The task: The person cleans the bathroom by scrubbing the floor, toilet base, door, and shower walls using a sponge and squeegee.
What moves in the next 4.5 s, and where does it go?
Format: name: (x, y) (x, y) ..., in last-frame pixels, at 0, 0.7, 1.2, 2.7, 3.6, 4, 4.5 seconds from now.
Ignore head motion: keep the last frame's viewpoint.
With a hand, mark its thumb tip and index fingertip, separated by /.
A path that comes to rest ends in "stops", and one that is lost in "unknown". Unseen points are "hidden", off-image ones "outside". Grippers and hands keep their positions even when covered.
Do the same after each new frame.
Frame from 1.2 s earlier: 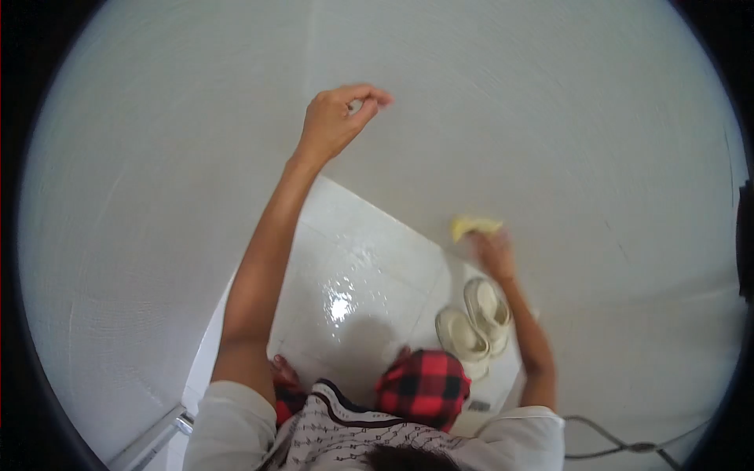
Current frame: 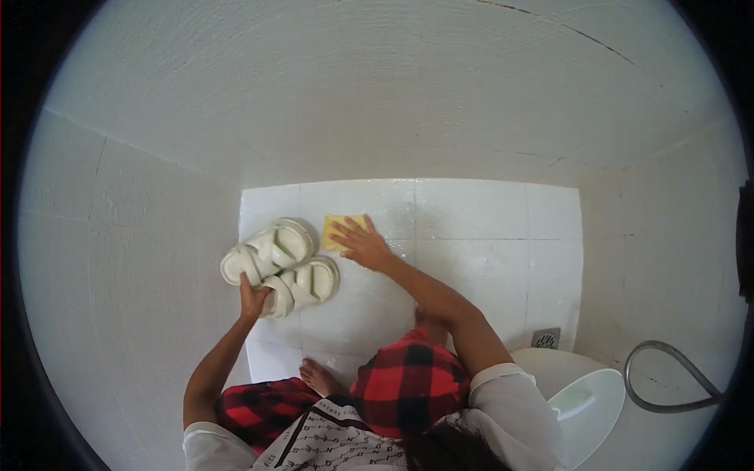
yellow sponge: (344, 232) (421, 241) (381, 188) (589, 106) (279, 97) (442, 116) (507, 154)
pair of cream sandals: (280, 268) (263, 280) stops
left hand: (268, 284)/(255, 268) (239, 319)/(228, 306) (255, 254)/(254, 230) (183, 330)/(183, 322) (160, 307)/(157, 297) (153, 324)/(151, 315) (153, 347)/(152, 340)
right hand: (349, 241)/(341, 226) (430, 259)/(428, 242) (399, 197)/(393, 187) (562, 116)/(599, 116) (287, 121)/(280, 90) (403, 126)/(446, 116) (480, 149)/(505, 153)

